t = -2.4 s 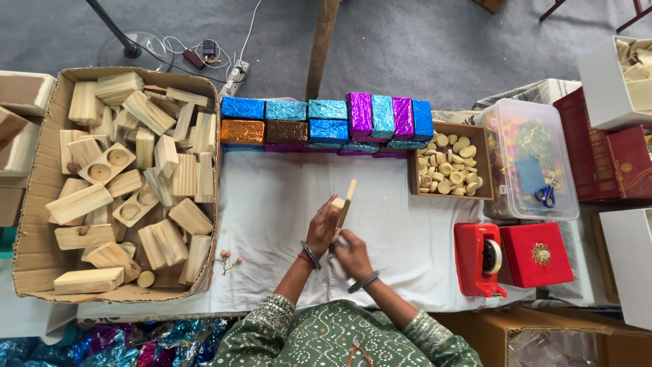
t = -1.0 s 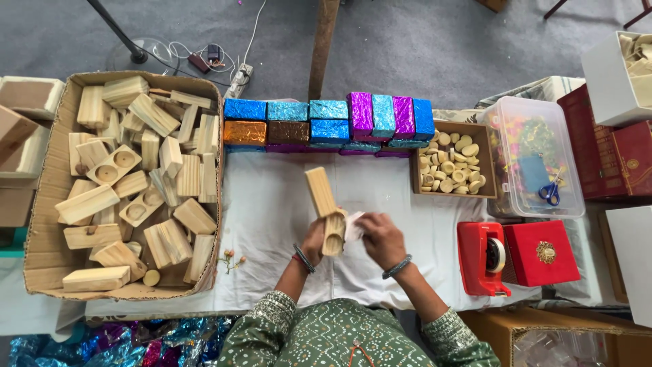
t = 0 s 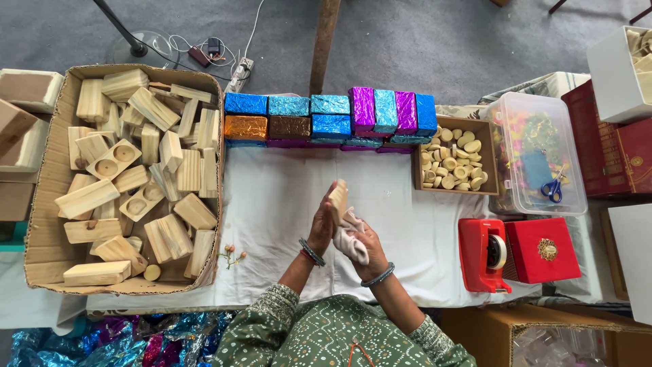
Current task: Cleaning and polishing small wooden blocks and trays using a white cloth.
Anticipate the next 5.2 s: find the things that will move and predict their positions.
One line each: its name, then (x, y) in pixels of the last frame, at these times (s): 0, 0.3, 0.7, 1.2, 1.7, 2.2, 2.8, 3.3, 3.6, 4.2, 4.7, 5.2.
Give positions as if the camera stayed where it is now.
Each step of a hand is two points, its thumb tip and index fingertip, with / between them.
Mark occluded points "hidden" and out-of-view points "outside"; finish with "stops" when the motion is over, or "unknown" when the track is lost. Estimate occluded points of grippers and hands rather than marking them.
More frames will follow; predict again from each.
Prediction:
wooden two-well box with swivel lid: (338, 202) (340, 197) (348, 203) (324, 202) (329, 202) (335, 200) (352, 215) (351, 212) (340, 200) (345, 244) (351, 223) (345, 229)
white cloth: (350, 239) (334, 236) (337, 241) (361, 233) (354, 235) (363, 211) (378, 219) (377, 222) (359, 243) (394, 234) (366, 211) (379, 213)
left hand: (328, 207)/(336, 184) (329, 194)/(348, 196) (337, 201)/(343, 193) (313, 200)/(335, 197) (330, 210)/(330, 202) (338, 207)/(346, 204) (352, 220)/(359, 216) (353, 218)/(355, 212) (341, 209)/(343, 198) (343, 214)/(357, 211) (335, 208)/(354, 210) (337, 210)/(340, 201)
right hand: (350, 232)/(345, 215) (345, 246)/(336, 238) (342, 246)/(336, 234) (364, 236)/(367, 223) (350, 241)/(358, 225) (364, 217)/(366, 205) (379, 213)/(373, 203) (375, 218)/(374, 208) (347, 244)/(360, 224) (388, 231)/(378, 229) (353, 235)/(364, 215) (384, 231)/(380, 212)

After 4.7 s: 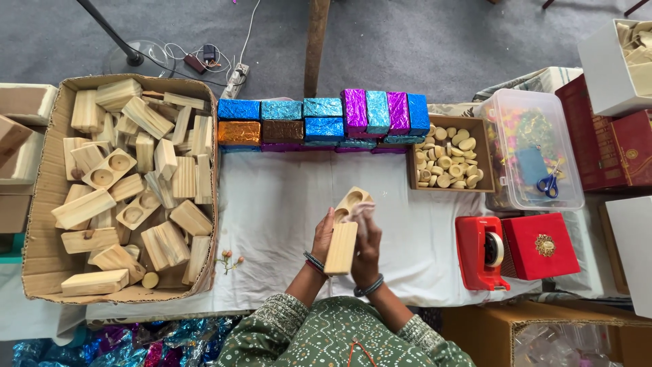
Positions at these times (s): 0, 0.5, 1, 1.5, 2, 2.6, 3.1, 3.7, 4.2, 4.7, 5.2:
wooden two-well box with swivel lid: (346, 224) (341, 231) (345, 237) (344, 241) (328, 248) (340, 235) (338, 236) (344, 215) (357, 214) (355, 226) (337, 217)
white cloth: (361, 212) (373, 214) (356, 230) (362, 237) (356, 230) (375, 243) (375, 228) (336, 256) (376, 243) (381, 249) (392, 247)
left hand: (330, 210)/(349, 211) (333, 212)/(335, 203) (349, 229)/(348, 213) (345, 224)/(347, 213) (336, 220)/(339, 229) (336, 212)/(340, 213) (329, 212)/(341, 215) (320, 203)/(327, 194) (344, 219)/(335, 203) (332, 207)/(353, 208) (312, 203)/(326, 190)
right hand: (348, 236)/(359, 216) (379, 232)/(375, 213) (355, 235)/(356, 223) (363, 233)/(355, 224) (365, 245)/(353, 236) (375, 237)/(369, 226) (374, 217)/(368, 208) (338, 256)/(334, 245) (385, 224)/(384, 217) (377, 228)/(370, 216) (392, 240)/(390, 233)

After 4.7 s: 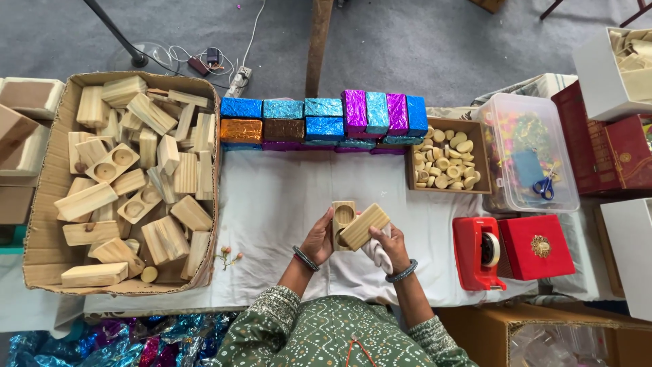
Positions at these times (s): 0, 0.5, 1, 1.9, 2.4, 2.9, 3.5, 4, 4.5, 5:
wooden two-well box with swivel lid: (351, 225) (333, 216) (330, 224) (329, 230) (320, 215) (321, 219) (328, 217) (334, 229) (329, 220) (331, 218)
white cloth: (377, 248) (388, 247) (364, 248) (350, 244) (373, 239) (344, 270) (335, 250) (337, 214) (355, 222) (342, 214)
left hand: (329, 207)/(349, 208) (309, 202)/(323, 190) (310, 200)/(328, 193) (312, 201)/(329, 194) (289, 196)/(304, 188) (297, 198)/(309, 191) (320, 209)/(326, 192) (321, 205)/(336, 194) (325, 205)/(320, 184) (331, 218)/(323, 204)
right hand: (372, 227)/(366, 216) (388, 239)/(386, 232) (355, 246)/(355, 233) (348, 236)/(348, 238) (370, 239)/(375, 240) (345, 283)/(337, 266) (340, 243)/(330, 227) (342, 230)/(338, 208) (357, 217)/(347, 209) (342, 230)/(340, 209)

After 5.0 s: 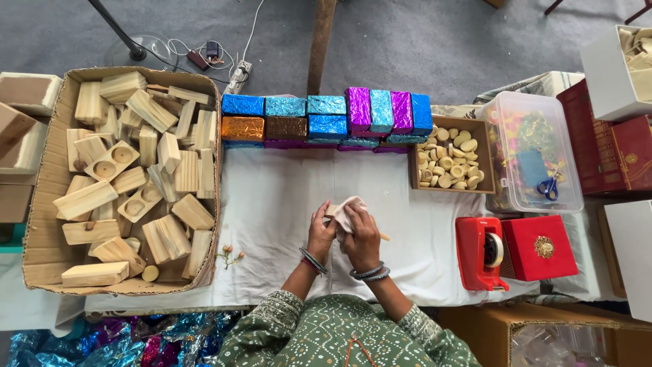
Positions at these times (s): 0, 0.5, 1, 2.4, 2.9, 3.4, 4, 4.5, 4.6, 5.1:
wooden two-well box with swivel lid: (336, 215) (338, 202) (346, 211) (335, 214) (354, 214) (348, 216) stops
white cloth: (348, 212) (363, 220) (369, 208) (356, 214) (399, 224) (365, 207) (365, 219) (348, 229) (362, 235) (342, 251)
left hand: (337, 215)/(328, 201) (319, 208)/(323, 208) (330, 214)/(335, 215) (312, 217)/(321, 220) (342, 235)/(342, 223) (336, 239)/(332, 214) (334, 235)/(336, 217) (332, 232)/(335, 217) (335, 232)/(335, 216) (337, 233)/(335, 216)
right hand: (348, 229)/(347, 207) (371, 233)/(366, 209) (368, 217)/(368, 198) (353, 231)/(353, 213) (408, 225)/(410, 213) (370, 213)/(369, 198) (369, 231)/(367, 218) (353, 242)/(345, 230) (367, 243)/(360, 231) (352, 264)/(344, 248)

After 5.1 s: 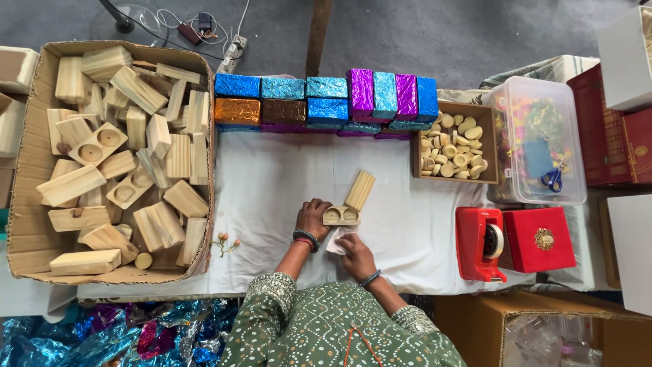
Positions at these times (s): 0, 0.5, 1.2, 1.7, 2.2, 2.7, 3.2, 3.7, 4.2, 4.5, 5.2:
wooden two-well box with swivel lid: (347, 209) (345, 210) (333, 200) (335, 196) (339, 199) (326, 193) (338, 198) (314, 190) (319, 197) (318, 198) (327, 201)
white cloth: (338, 241) (346, 221) (348, 212) (340, 224) (340, 220) (330, 225) (335, 225) (352, 226) (334, 233) (354, 222) (345, 237)
left hand: (333, 223)/(331, 205) (329, 225)/(330, 204) (328, 203)/(338, 208) (327, 201)/(338, 197) (326, 203)/(335, 202) (316, 199)/(334, 199) (324, 203)/(332, 187) (303, 192)/(323, 189) (324, 199)/(327, 193) (316, 196)/(321, 190) (326, 202)/(333, 192)
right hand: (349, 254)/(340, 238) (349, 227)/(347, 216) (340, 230)/(335, 211) (342, 222)/(338, 204) (343, 231)/(339, 212) (332, 241)/(327, 216) (328, 238)/(328, 218) (358, 225)/(359, 206) (334, 240)/(341, 217) (354, 229)/(355, 207) (333, 235)/(356, 210)

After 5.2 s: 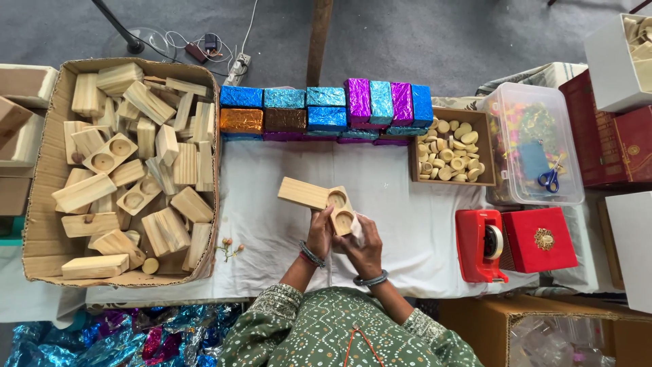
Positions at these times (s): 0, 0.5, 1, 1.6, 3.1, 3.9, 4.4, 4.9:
wooden two-well box with swivel lid: (330, 204) (350, 229) (343, 221) (337, 231) (331, 205) (329, 212) (338, 217) (323, 212)
white cloth: (347, 239) (383, 220) (373, 225) (363, 231) (338, 229) (347, 213) (351, 239) (367, 218)
left hand: (329, 205)/(336, 196) (347, 214)/(356, 221) (326, 203)/(334, 204) (329, 206)/(332, 204) (327, 204)/(342, 210) (327, 210)/(342, 214) (334, 215)/(339, 195) (319, 208)/(337, 214)
right hand: (336, 237)/(358, 211) (377, 223)/(374, 207) (352, 254)/(343, 243) (364, 222)/(365, 217) (339, 253)/(327, 238) (346, 234)/(339, 217) (351, 229)/(343, 216) (375, 221)/(368, 207)

